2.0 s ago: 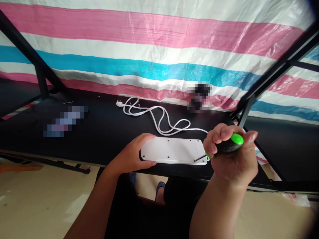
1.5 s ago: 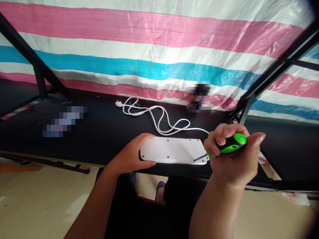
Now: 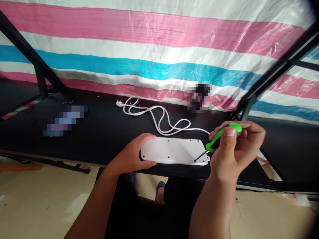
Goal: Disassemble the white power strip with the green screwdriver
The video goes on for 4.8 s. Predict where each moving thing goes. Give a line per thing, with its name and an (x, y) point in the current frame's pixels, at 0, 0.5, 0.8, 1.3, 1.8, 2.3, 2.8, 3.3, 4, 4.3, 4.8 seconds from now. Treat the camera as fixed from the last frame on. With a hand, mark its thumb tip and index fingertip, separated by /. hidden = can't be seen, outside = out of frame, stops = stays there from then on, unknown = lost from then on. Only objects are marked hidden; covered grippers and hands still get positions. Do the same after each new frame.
green and black screwdriver: (219, 138) (220, 141) (224, 143) (225, 142) (226, 142) (227, 141) (221, 141) (242, 146) (234, 143) (239, 149) (235, 147)
right hand: (232, 127)/(236, 127) (235, 127)/(228, 128) (246, 132)/(234, 130) (239, 131)/(232, 131) (246, 130)/(227, 133) (249, 129)/(235, 130) (245, 132)/(227, 129) (300, 133)/(249, 136) (272, 129)/(244, 132) (284, 129)/(242, 143) (284, 130)/(245, 136)

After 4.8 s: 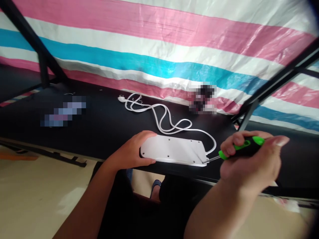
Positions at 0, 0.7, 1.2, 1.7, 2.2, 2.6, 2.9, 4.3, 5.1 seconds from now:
green and black screwdriver: (237, 149) (237, 145) (237, 145) (229, 143) (225, 149) (233, 154) (227, 152) (235, 160) (237, 152)
right hand: (289, 135)/(249, 139) (247, 108)/(228, 112) (248, 85)/(231, 91) (252, 132)/(236, 131) (260, 134)/(231, 139) (286, 139)/(239, 150) (268, 140)/(241, 142) (291, 143)/(244, 142) (292, 143)/(270, 136)

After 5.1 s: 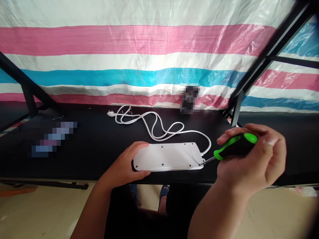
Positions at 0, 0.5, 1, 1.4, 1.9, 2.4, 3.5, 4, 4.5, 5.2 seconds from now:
green and black screwdriver: (230, 149) (226, 153) (227, 155) (232, 157) (234, 157) stops
right hand: (270, 135)/(249, 130) (253, 135)/(250, 137) (253, 139)/(244, 144) (249, 141)/(247, 142) (253, 146)/(257, 148) (258, 146)/(242, 148) (261, 144)/(244, 142) (280, 136)/(244, 141) (261, 139)/(250, 145) (257, 141)/(247, 146)

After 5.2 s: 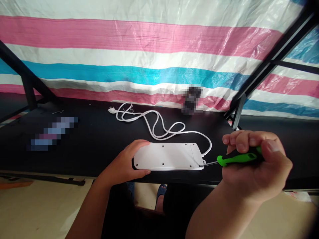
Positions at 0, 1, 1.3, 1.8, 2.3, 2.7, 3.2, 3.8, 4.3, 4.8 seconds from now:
green and black screwdriver: (235, 157) (229, 152) (227, 152) (227, 151) (224, 147) (226, 146) (251, 147) (254, 149) stops
right hand: (262, 144)/(252, 148) (242, 133)/(241, 138) (241, 133)/(251, 137) (243, 132)/(244, 136) (263, 133)/(242, 133) (252, 133)/(237, 132) (316, 139)/(255, 135) outside/(258, 136) (317, 138)/(258, 136) (313, 139)/(258, 137)

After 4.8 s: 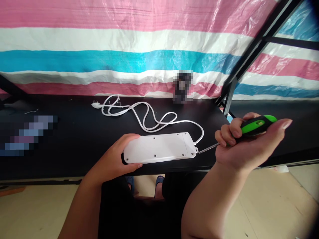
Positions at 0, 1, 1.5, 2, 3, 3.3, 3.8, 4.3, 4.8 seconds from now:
green and black screwdriver: (242, 131) (254, 135) (250, 101) (246, 66) (186, 100) (186, 100) (185, 101) (186, 100) (163, 92)
left hand: (142, 162)/(141, 137) (141, 163)/(140, 137) (134, 166)/(138, 138) (135, 167)/(138, 139) (136, 167)/(138, 139) stops
right hand: (300, 116)/(247, 120) (318, 130)/(257, 122) unknown

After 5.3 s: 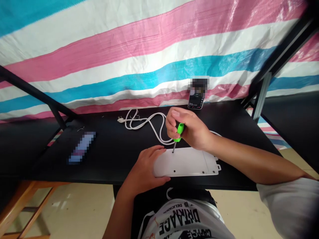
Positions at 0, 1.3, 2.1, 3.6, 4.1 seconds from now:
green and black screwdriver: (178, 135) (170, 134) (167, 136) stops
left hand: (167, 178)/(166, 152) (171, 176)/(174, 154) stops
right hand: (169, 112)/(177, 127) (168, 115)/(164, 128) (162, 123)/(158, 138) (162, 129)/(163, 130) (163, 122)/(163, 130)

